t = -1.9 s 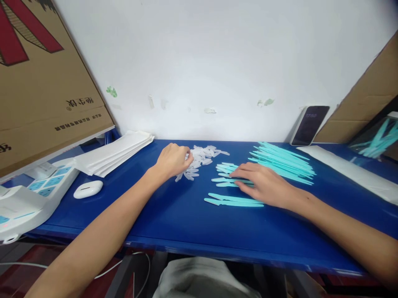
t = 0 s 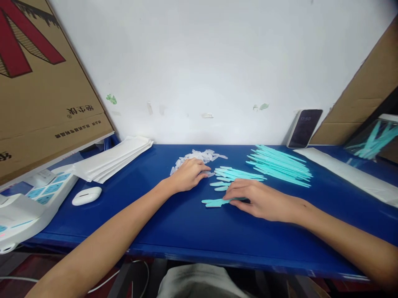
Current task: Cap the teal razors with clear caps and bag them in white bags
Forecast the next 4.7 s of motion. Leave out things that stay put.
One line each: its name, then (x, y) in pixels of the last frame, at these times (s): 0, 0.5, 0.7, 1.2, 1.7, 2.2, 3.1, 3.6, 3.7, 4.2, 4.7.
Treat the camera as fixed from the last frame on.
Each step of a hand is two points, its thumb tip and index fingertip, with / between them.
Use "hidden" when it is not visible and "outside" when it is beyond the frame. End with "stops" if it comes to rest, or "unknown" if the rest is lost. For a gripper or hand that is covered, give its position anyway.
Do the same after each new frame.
teal razor: (226, 200) (235, 194) (240, 169) (235, 171) (233, 168) (235, 167) (232, 167) (229, 173) (229, 173) (230, 171) (236, 176)
teal razor: (226, 204) (234, 197) (240, 171) (235, 173) (234, 170) (236, 169) (235, 169) (232, 172) (232, 172) (232, 169) (242, 157)
left hand: (207, 174)/(211, 172) (207, 173)/(211, 174) (210, 162)/(207, 160) (213, 160)/(209, 156) (212, 161)/(209, 158) (213, 164)/(211, 163) (216, 165)/(215, 165) (212, 169)/(217, 169) (212, 168)/(215, 169) (209, 161)/(207, 163) (218, 168)/(215, 170)
right hand: (230, 204)/(223, 205) (234, 199)/(229, 199) (241, 172)/(237, 170) (236, 174)/(228, 171) (238, 172)/(229, 168) (242, 171)/(228, 165) (245, 174)/(226, 165) (243, 179)/(223, 170) (243, 179)/(222, 170) (240, 175)/(226, 167) (242, 163)/(237, 154)

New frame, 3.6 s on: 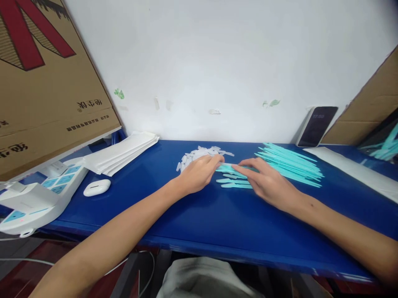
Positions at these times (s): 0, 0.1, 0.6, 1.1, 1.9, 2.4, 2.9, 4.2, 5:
teal razor: (236, 170) (236, 170) (238, 168) (244, 173) (251, 193) (250, 198) hidden hidden hidden
teal razor: (239, 169) (239, 169) (240, 165) (251, 153) (242, 166) (239, 171) hidden hidden hidden
left hand: (219, 165)/(224, 165) (219, 164)/(222, 165) (217, 157)/(214, 159) (226, 164)/(222, 166) (220, 154)/(216, 155) (230, 169)/(226, 170) (220, 166)/(222, 158) (210, 158)/(206, 166) (152, 133)/(154, 134)
right hand: (251, 176)/(230, 167) (250, 176)/(229, 167) (248, 172)/(234, 163) (250, 160)/(245, 150) (245, 168)/(238, 166) (242, 173)/(233, 170) (243, 171)/(239, 166) (242, 175)/(239, 172) (245, 186)/(238, 165)

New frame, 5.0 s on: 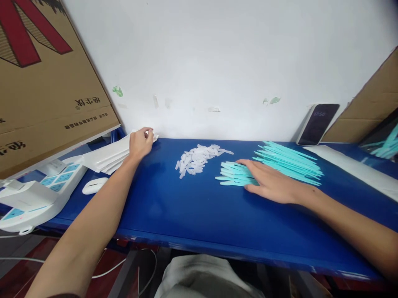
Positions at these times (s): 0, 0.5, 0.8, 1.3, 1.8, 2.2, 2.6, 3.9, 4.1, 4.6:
bunch of teal razors: (239, 175) (240, 177) (243, 180) (244, 180) (247, 176) (251, 156) hidden (277, 155) (278, 164) (268, 164)
white padded bag: (115, 150) (116, 151) (117, 150) (117, 151) (116, 151) (114, 138) (223, 197) (234, 216) stops
left hand: (151, 132)/(153, 132) (148, 143)/(139, 137) (150, 143)/(136, 135) (148, 142)/(136, 135) (151, 143)/(142, 136) (141, 119)/(135, 110) (245, 222)/(303, 199) (291, 112)/(296, 132) (308, 117)/(306, 136) (299, 132)/(290, 153)
right hand: (245, 184)/(237, 163) (248, 188)/(233, 169) (253, 187)/(240, 176) (255, 183)/(242, 176) (254, 185)/(243, 178) (248, 163)/(241, 156) unknown

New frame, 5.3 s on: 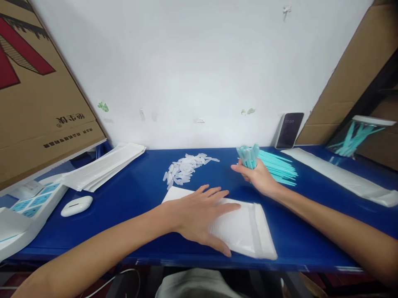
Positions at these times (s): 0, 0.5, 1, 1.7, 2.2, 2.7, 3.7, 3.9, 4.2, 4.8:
bunch of teal razors: (249, 161) (243, 178) (240, 181) (240, 182) (239, 182) (242, 175) (243, 183) (242, 184) (236, 187) (236, 187)
white padded bag: (218, 222) (190, 223) (188, 220) (189, 221) (187, 218) (189, 212) (192, 215) (193, 215) (187, 227) (187, 226)
left hand: (233, 259)/(243, 207) (223, 231)/(221, 182) (225, 205)/(219, 178) (225, 208)/(219, 178) (221, 196)/(220, 194) (222, 192)/(220, 186) (224, 196)/(224, 189) (224, 198)/(224, 183) (225, 231)/(225, 186) (225, 234)/(224, 196)
right hand: (230, 166)/(243, 171) (244, 176)/(248, 179) (235, 175)/(240, 178) (230, 170)/(243, 177) (230, 171)/(241, 176) (232, 168)/(239, 171) (231, 173)/(240, 176) (231, 174)/(240, 178) (238, 182)/(238, 184) (246, 182)/(238, 182)

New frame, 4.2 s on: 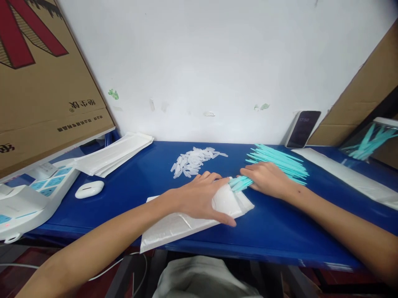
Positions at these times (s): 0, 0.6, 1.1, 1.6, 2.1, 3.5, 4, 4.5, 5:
white padded bag: (196, 217) (195, 216) (190, 218) (194, 216) (196, 213) (292, 127) (375, 157) (350, 172) (350, 172)
left hand: (236, 222)/(235, 180) (236, 225)/(235, 189) (241, 211)/(230, 182) (243, 216)/(234, 188) (245, 205)/(235, 184) (217, 129)/(214, 113) (157, 140)/(155, 136) (164, 146)/(164, 145) (171, 151)/(172, 152)
right hand: (247, 177)/(247, 179) (255, 178)/(247, 178) (257, 175)/(252, 177) (255, 185)/(251, 186) (239, 175)/(246, 172) (311, 61)/(316, 93) outside/(389, 147) outside/(396, 129) (277, 166)/(276, 154)

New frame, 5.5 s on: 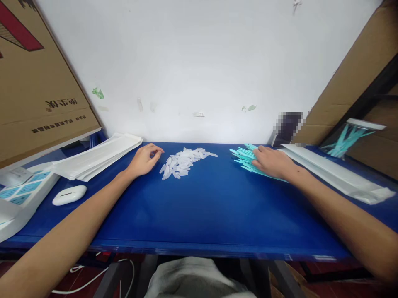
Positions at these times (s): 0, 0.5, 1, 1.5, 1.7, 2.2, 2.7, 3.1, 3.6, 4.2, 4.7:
bunch of teal razors: (251, 161) (214, 188) (214, 190) (215, 191) (215, 190) (217, 190) (218, 194) (218, 194) (218, 196) (218, 195) (223, 195)
left hand: (162, 152)/(164, 154) (200, 171)/(202, 171) (196, 178)/(191, 184) (208, 205)/(214, 175) (212, 201)/(215, 175) (209, 193)/(211, 170) (209, 199)/(212, 171) (205, 188)/(210, 171) (200, 183)/(208, 182) (201, 184)/(208, 180) (204, 186)/(211, 177)
right hand: (253, 159)/(256, 159) (221, 194)/(221, 191) (220, 191)/(216, 183) (223, 194)/(223, 195) (220, 190)/(221, 193) (224, 188)/(225, 193) (222, 196)/(220, 199) (223, 192)/(220, 194) (224, 194)/(219, 194) (222, 191)/(217, 189) (244, 172)/(244, 174)

